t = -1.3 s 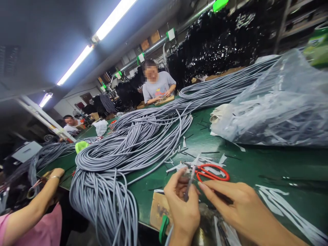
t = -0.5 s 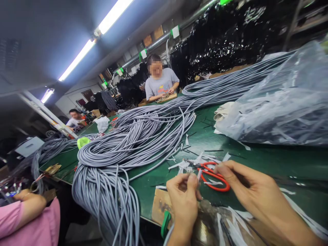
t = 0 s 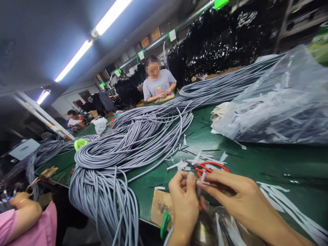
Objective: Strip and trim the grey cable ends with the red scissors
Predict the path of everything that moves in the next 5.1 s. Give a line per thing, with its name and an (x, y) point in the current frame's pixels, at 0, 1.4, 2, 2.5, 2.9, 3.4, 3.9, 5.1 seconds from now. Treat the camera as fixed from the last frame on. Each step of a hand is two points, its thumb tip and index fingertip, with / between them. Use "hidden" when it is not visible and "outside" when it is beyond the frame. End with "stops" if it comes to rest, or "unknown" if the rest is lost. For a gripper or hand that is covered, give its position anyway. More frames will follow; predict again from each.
grey cable: (200, 186) (195, 176) (194, 180) (200, 179) (200, 179) (195, 177) (198, 183) (210, 192)
left hand: (195, 170)/(195, 184) (198, 180)/(197, 170) (197, 183)/(190, 169) (199, 182)/(201, 182) (199, 179)/(202, 169) (195, 176)/(198, 181) (196, 171)/(195, 174) (212, 191)/(229, 201)
right hand: (197, 178)/(199, 186) (213, 169)/(205, 174) (219, 157)/(229, 171) (204, 174)/(203, 181) (206, 174)/(203, 180) (210, 163)/(204, 164) (197, 180)/(194, 190) (207, 173)/(222, 193)

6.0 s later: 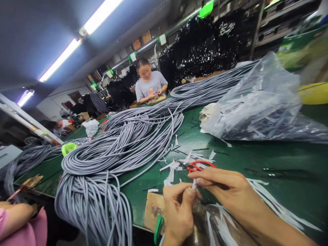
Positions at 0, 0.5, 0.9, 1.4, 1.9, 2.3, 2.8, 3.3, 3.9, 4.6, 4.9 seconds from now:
grey cable: (194, 187) (196, 184) (185, 181) (198, 187) (198, 185) (184, 178) (197, 185) (213, 203) (189, 182) (191, 190) (207, 197)
left hand: (190, 184)/(203, 198) (189, 181)/(200, 183) (184, 180)/(193, 179) (195, 184)/(204, 191) (195, 181)/(201, 182) (184, 178)/(186, 170) (196, 185)/(203, 184) (208, 197)/(215, 201) (186, 182)/(195, 179) (188, 190)/(203, 192) (204, 195)/(214, 202)
right hand: (196, 176)/(188, 181) (197, 166)/(208, 188) (195, 175)/(197, 193) (213, 151)/(219, 172) (201, 166)/(196, 175) (194, 179)/(208, 203) (215, 156)/(213, 170) (198, 181)/(212, 194) (197, 181)/(201, 196) (203, 182)/(201, 196) (194, 176)/(216, 190)

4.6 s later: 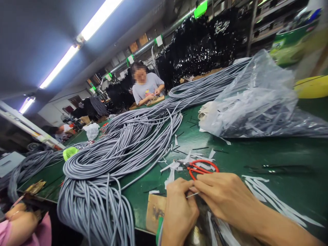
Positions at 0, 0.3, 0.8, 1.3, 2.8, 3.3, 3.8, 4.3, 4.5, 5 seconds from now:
red-handled scissors: (198, 167) (198, 167) (198, 167) (198, 167) (198, 167) (198, 167) (198, 167) (195, 174) (206, 169) (200, 192)
grey cable: (191, 190) (205, 196) (179, 177) (178, 185) (184, 188) (177, 181) (178, 183) (169, 178) (167, 177) (174, 182)
black snips: (277, 169) (277, 169) (277, 169) hidden (207, 193) (206, 183) (219, 173) (267, 173) stops
left hand: (188, 190)/(203, 192) (203, 194)/(213, 201) (186, 176)/(186, 172) (183, 182)/(183, 181) (186, 189)/(180, 168) (176, 179)/(180, 179) (181, 181)/(179, 178) (169, 178)/(174, 190) (167, 179)/(174, 190) (175, 184)/(183, 198)
right hand: (201, 182)/(201, 196) (191, 176)/(214, 189) (191, 183)/(206, 202) (250, 171)/(239, 172) (192, 177)/(186, 183) (183, 179)/(183, 183) (201, 173)/(208, 180) (209, 174)/(204, 176) (204, 167)/(203, 172) (192, 183)/(190, 183)

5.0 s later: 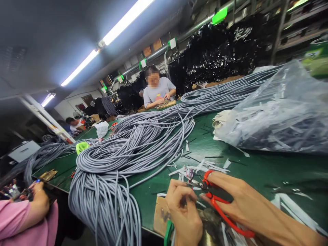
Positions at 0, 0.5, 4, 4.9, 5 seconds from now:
red-handled scissors: (215, 200) (221, 204) (216, 175) stops
grey cable: (188, 185) (193, 189) hidden hidden hidden
grey cable: hidden hidden (158, 185) (212, 191) (210, 190)
left hand: (188, 188)/(197, 203) (190, 184)/(183, 186) (153, 199)/(153, 190) (211, 190)/(229, 197) (210, 190)/(229, 196)
right hand: (206, 189)/(204, 190) (219, 194)/(220, 207) (205, 194)/(204, 193) (208, 178)/(216, 192) (203, 182)/(214, 194)

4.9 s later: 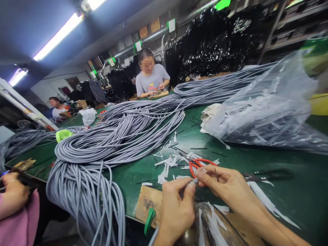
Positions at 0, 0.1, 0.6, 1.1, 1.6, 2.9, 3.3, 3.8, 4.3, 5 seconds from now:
grey cable: (194, 182) (193, 182) (186, 174) (187, 176) (186, 175) (182, 179) (182, 181) (185, 181) (183, 179) (185, 176)
left hand: (193, 181)/(209, 187) (193, 181)/(209, 186) (184, 175)/(196, 171) (183, 178)/(193, 180) (183, 176)/(193, 186) (181, 180)/(186, 176) (181, 180)/(186, 177) (180, 181)/(190, 181) (179, 181)/(188, 179) (183, 177)/(190, 183)
right hand: (194, 171)/(198, 183) (188, 175)/(196, 185) (192, 176)/(187, 179) (192, 195)/(184, 201) (196, 174)/(192, 184) (202, 181)/(194, 181) (202, 182)/(194, 183) (199, 183)/(191, 179) (198, 173)/(192, 175) (190, 170)/(188, 174)

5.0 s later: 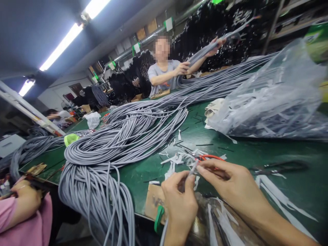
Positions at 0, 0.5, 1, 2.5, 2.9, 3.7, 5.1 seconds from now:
grey cable: (192, 172) (190, 174) (187, 177) (189, 179) (191, 173) (190, 182) (195, 180)
left hand: (189, 173)/(198, 179) (189, 177)/(192, 166) (188, 176)/(184, 165) (190, 180)/(193, 182) (190, 178)/(196, 167) (200, 179)/(200, 184) (198, 177)/(208, 186)
right hand: (196, 166)/(194, 170) (194, 165)/(197, 177) (195, 166)/(197, 166) (187, 173)/(188, 175) (190, 171)/(190, 173) (193, 174)/(188, 171) (201, 173)/(214, 193)

